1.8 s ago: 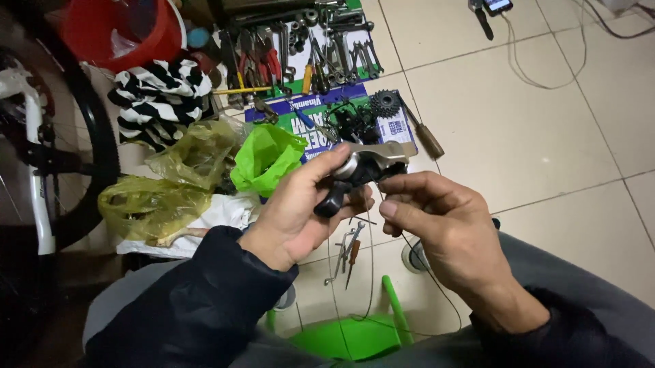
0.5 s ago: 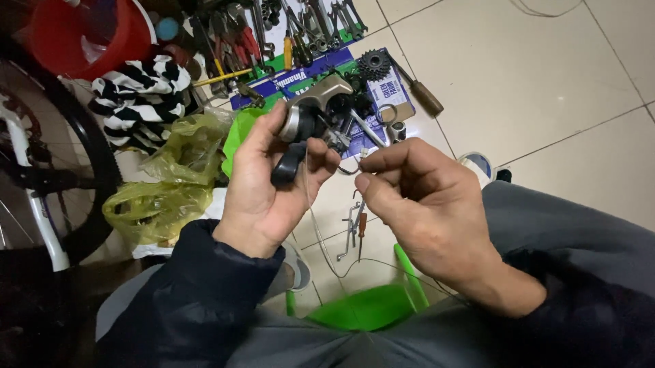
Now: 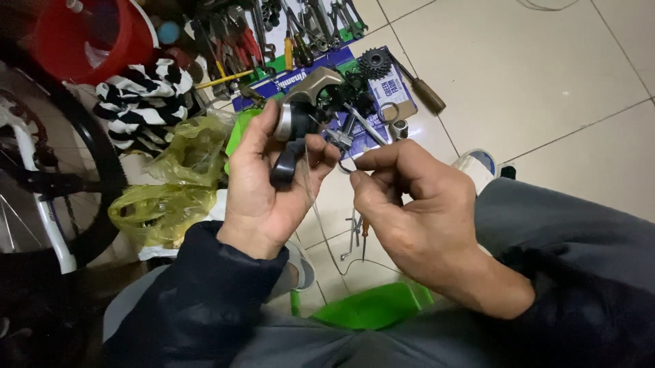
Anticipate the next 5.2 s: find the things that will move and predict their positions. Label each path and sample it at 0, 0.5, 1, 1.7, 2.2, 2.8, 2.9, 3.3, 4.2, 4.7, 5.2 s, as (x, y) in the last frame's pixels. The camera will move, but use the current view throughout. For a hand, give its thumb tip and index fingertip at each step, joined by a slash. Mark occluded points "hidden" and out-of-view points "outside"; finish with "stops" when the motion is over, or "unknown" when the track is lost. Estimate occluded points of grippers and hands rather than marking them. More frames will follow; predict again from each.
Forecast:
silver and black bicycle gear shifter: (302, 114) (305, 110) (318, 115) (323, 119) (327, 120) (328, 119) (330, 120) (330, 121) (331, 122) (329, 119) (323, 129)
thin metal shift cable: (338, 268) (343, 267) (347, 275) (357, 272) (367, 269) (373, 266) (381, 263) (378, 263) (384, 261) (373, 253) (372, 227)
left hand: (267, 105)/(291, 108) (268, 109)/(290, 109) (284, 115)/(306, 112) (292, 124)/(310, 123) (302, 127)/(317, 111) (302, 129)/(314, 114) (303, 130)/(315, 113) (305, 132)/(315, 112) (311, 135)/(316, 108) (320, 141)/(313, 103) (336, 159)/(307, 110)
right hand: (360, 184)/(358, 167) (355, 186)/(354, 170) (357, 182)/(351, 166) (360, 171)/(351, 156) (362, 170)/(352, 150) (365, 158)/(354, 141) (367, 156)/(357, 138) (368, 159)/(356, 142) (372, 157)/(362, 142) (369, 168)/(358, 147) (360, 170)/(350, 157)

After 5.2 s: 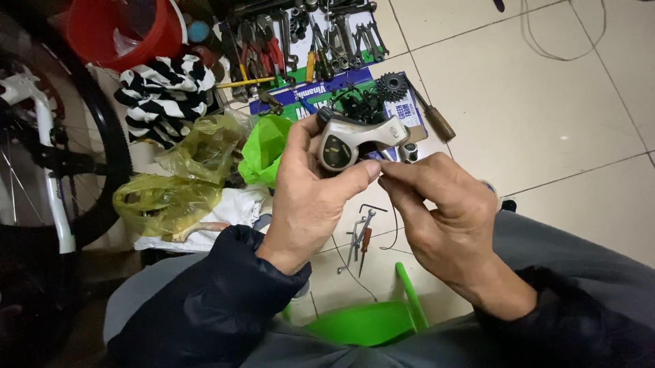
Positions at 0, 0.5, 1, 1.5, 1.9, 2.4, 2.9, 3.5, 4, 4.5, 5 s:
silver and black bicycle gear shifter: (356, 141) (360, 147) (387, 187) (392, 204) (395, 211) (395, 213) (395, 215) stops
thin metal shift cable: (395, 237) (387, 236) (381, 251) (375, 266) (370, 279) (369, 280) (371, 280) (366, 282) (366, 279) (367, 282) (367, 284)
left hand: (366, 170)/(341, 121) (367, 172)/(347, 118) (374, 215)/(373, 138) (378, 230)/(391, 150) (378, 235)/(399, 152) (379, 237)/(404, 154) (378, 240)/(403, 150) stops
right hand: (387, 182)/(381, 169) (404, 197)/(385, 180) (411, 176)/(413, 161) (405, 182)/(404, 180) (410, 189)/(405, 179) (409, 190)/(403, 183) (412, 191)/(406, 187) (418, 193)/(402, 189) (418, 194)/(396, 182) (420, 195)/(406, 184) (420, 193)/(401, 186)

